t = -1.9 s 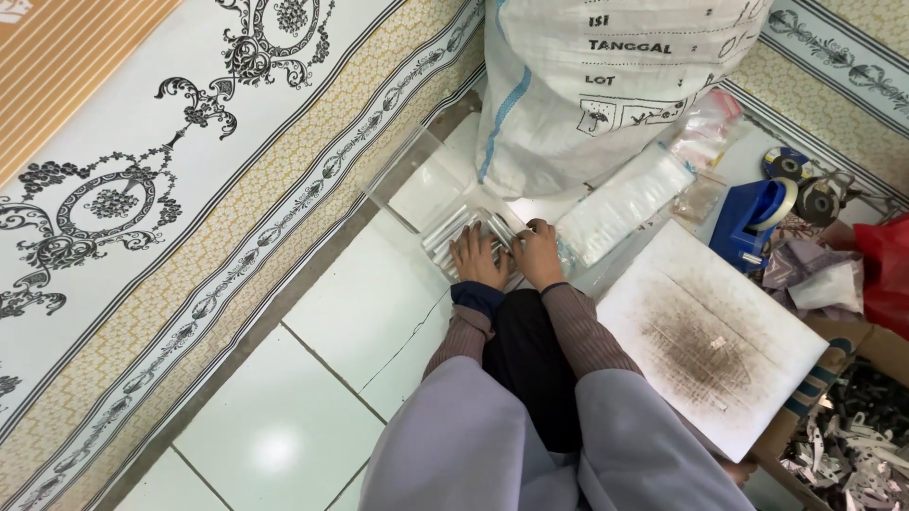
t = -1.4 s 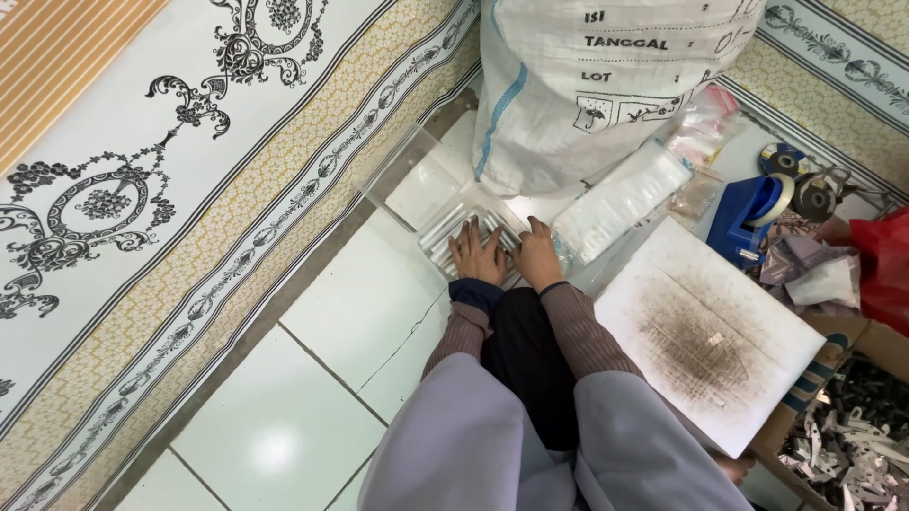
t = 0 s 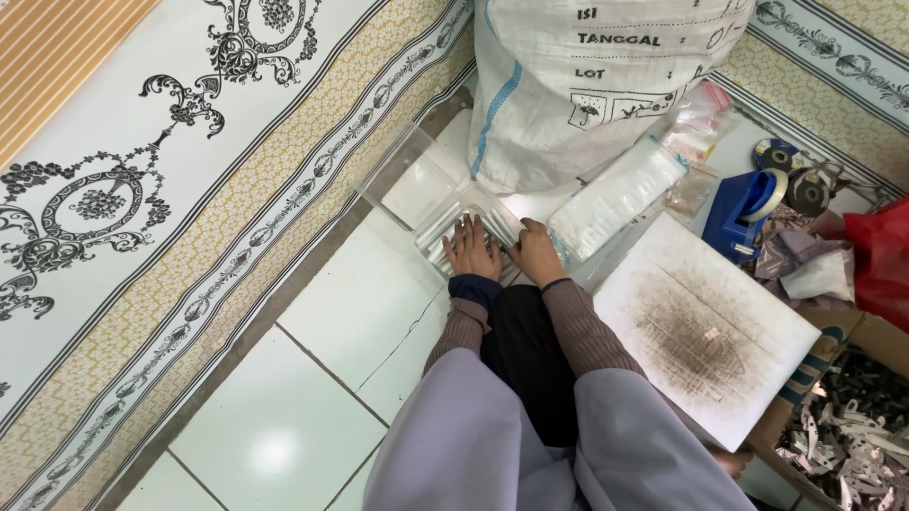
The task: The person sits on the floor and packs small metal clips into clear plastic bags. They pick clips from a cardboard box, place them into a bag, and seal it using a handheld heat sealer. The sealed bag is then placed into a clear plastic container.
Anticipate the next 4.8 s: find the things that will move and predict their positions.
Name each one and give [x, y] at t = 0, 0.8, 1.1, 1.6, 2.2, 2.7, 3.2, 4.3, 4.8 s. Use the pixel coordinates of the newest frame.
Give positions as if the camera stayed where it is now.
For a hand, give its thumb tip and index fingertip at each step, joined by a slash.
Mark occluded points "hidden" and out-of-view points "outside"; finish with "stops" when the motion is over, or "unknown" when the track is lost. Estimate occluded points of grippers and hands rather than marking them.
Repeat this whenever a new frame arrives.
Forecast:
flat metal clip: hidden hidden hidden hidden hidden hidden [854, 453] [869, 441] [692, 347]
left hand: [491, 236]/[477, 214] [492, 237]/[478, 213] [512, 243]/[512, 233] [706, 351]/[715, 342] [819, 448]/[822, 425] [825, 442]/[827, 428] [850, 439]/[856, 413] [883, 443]/[890, 431] [687, 330]/[679, 326]
right hand: [516, 244]/[520, 242] [509, 238]/[513, 226] [570, 259]/[569, 248] [742, 378]/[741, 366] [872, 465]/[887, 462] [861, 437]/[886, 442] [887, 454]/[884, 450] [899, 459]/[898, 455] [737, 378]/[741, 364]

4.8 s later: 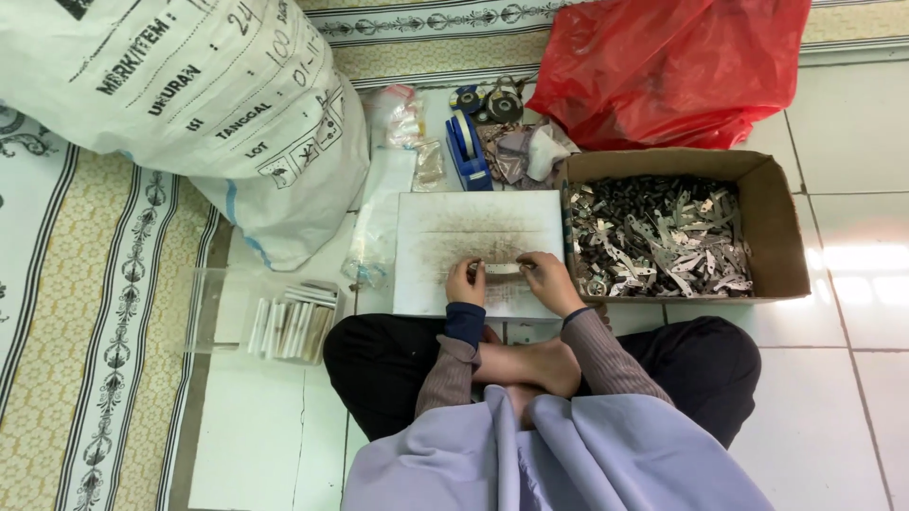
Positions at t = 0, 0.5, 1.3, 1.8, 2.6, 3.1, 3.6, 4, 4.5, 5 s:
flat metal clip: hidden hidden hidden [647, 238] [612, 234] [480, 266] [496, 266] [490, 259] stops
left hand: [480, 261]/[477, 261] [503, 263]/[501, 251] [629, 256]/[628, 247] [636, 238]/[627, 227] [610, 235]/[606, 224] [480, 267]/[468, 263] [507, 254]/[496, 244] [649, 256]/[652, 238] [631, 260]/[628, 249] [630, 236]/[617, 221]
right hand: [521, 269]/[517, 257] [522, 272]/[518, 252] [642, 256]/[653, 239] [653, 236]/[656, 228] [616, 237]/[620, 230] [497, 268]/[492, 261] [550, 253]/[549, 232] [665, 233]/[676, 219] [646, 265]/[662, 244] [667, 237]/[663, 233]

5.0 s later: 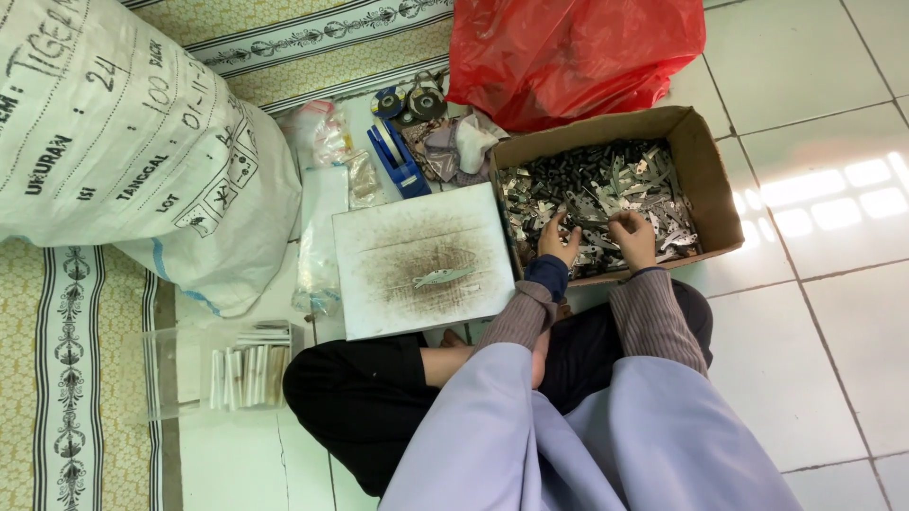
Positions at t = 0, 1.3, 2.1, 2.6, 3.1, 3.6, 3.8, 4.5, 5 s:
flat metal clip: [591, 221] [498, 267] [453, 278] [435, 271] [435, 271] [435, 271] [435, 271] hidden hidden
flat metal clip: hidden hidden hidden hidden hidden [583, 217] [582, 216] [447, 282] [453, 273]
left hand: [577, 227]/[563, 213] [483, 275]/[480, 269] [427, 293]/[419, 283] [598, 225]/[594, 211] [578, 234]/[570, 226] [576, 220]/[572, 215] [573, 220]/[570, 215] [433, 285]/[427, 283] [435, 283]/[417, 270]
right hand: [613, 221]/[609, 218] [506, 271]/[511, 252] [472, 279]/[468, 270] [623, 194]/[651, 181] [593, 236]/[600, 224] [587, 225]/[584, 217] [588, 219]/[589, 213] [454, 287]/[456, 282] [459, 282]/[455, 266]

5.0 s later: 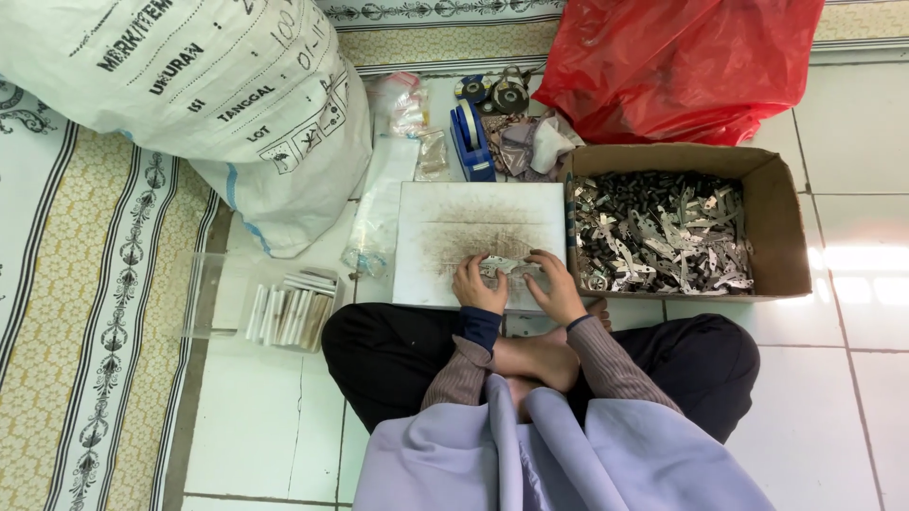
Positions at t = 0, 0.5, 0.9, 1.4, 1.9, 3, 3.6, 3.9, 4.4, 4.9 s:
flat metal clip: [511, 267] [494, 259] [494, 259] [494, 259] [494, 259] hidden hidden hidden hidden hidden
flat metal clip: hidden hidden hidden [638, 237] [620, 227] [493, 272] [494, 262] stops
left hand: [497, 270]/[484, 254] [634, 239]/[637, 226] [621, 248]/[622, 235] [633, 240]/[634, 232] [610, 228]/[617, 217] [481, 277]/[482, 266] [603, 231]/[605, 214] [639, 249]/[641, 237] [618, 253]/[617, 247] [617, 256]/[610, 256]
right hand: [525, 273]/[525, 257] [639, 233]/[640, 227] [624, 252]/[633, 239] [640, 235]/[639, 229] [631, 227]/[629, 221] [503, 277]/[498, 266] [671, 211]/[676, 202] [651, 239]/[674, 232] [634, 254]/[650, 244] [636, 255]/[641, 245]

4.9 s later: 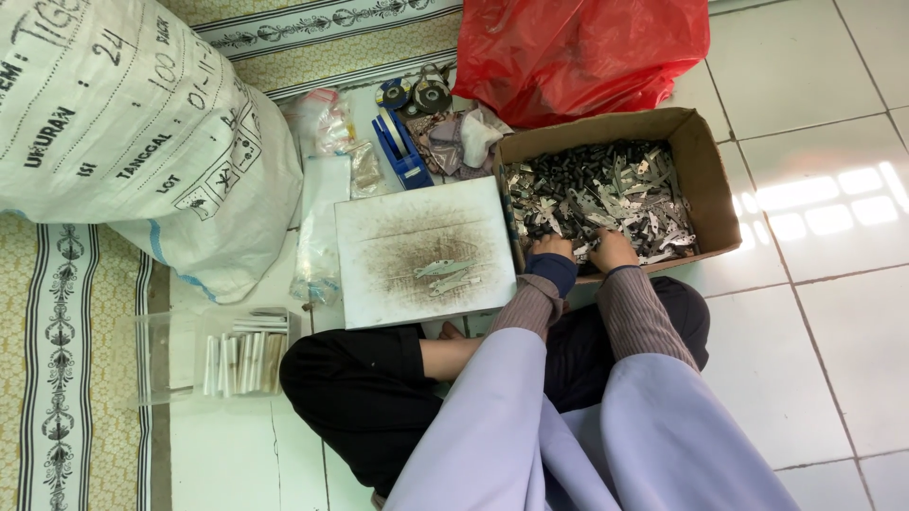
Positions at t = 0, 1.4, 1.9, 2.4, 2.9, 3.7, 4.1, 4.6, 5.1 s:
flat metal clip: hidden hidden hidden hidden hidden [571, 245] [453, 301] [458, 292] [440, 292]
left hand: [573, 254]/[566, 254] [435, 306]/[423, 304] [432, 301]/[427, 297] [584, 235]/[580, 222] [583, 253]/[580, 241] [565, 245]/[563, 241] [436, 314]/[426, 312] [447, 306]/[438, 297] [588, 235]/[585, 221]
right hand: [591, 250]/[595, 238] [464, 305]/[467, 292] [462, 299]/[459, 286] [597, 223]/[605, 206] [597, 247]/[608, 231] [576, 253]/[580, 243] [463, 313]/[459, 306] [496, 294]/[491, 285] [592, 230]/[600, 214]

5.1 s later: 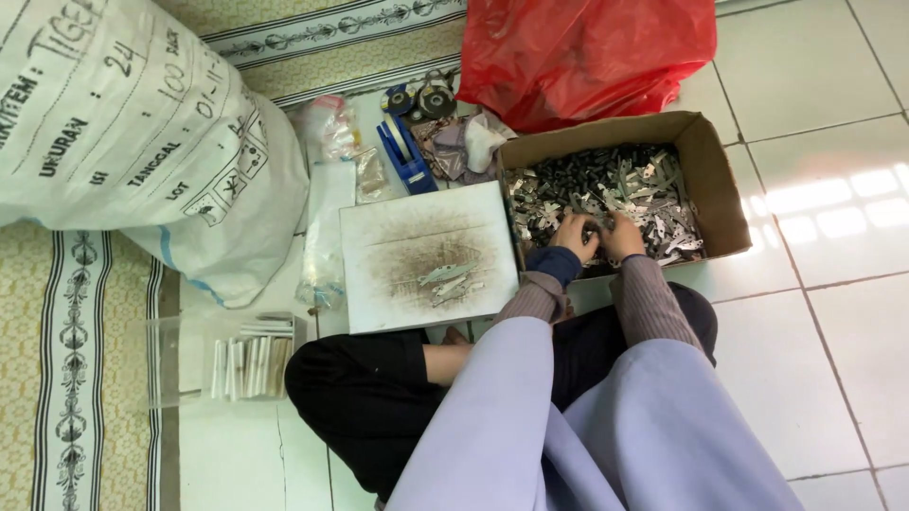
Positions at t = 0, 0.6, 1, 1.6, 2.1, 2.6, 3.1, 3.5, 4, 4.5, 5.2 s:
flat metal clip: hidden hidden [587, 201] [575, 222] [597, 215] [558, 241] [457, 297] [459, 290] [434, 294] stops
left hand: [598, 232]/[596, 219] [583, 240]/[582, 233] [576, 223]/[562, 208] [581, 220]/[571, 220] [581, 220]/[575, 235] [545, 234]/[541, 255] [445, 298]/[433, 310] [434, 299]/[407, 291] [581, 246]/[576, 230] [565, 245]/[561, 233] [560, 243]/[560, 229]
right hand: [602, 227]/[610, 212] [606, 236]/[609, 231] [610, 215]/[606, 214] [604, 218]/[599, 217] [629, 212]/[626, 207] [595, 242]/[591, 237] [476, 293]/[481, 292] [484, 288]/[483, 279] [593, 212]/[594, 209] [567, 244]/[575, 231] [564, 252]/[572, 227]

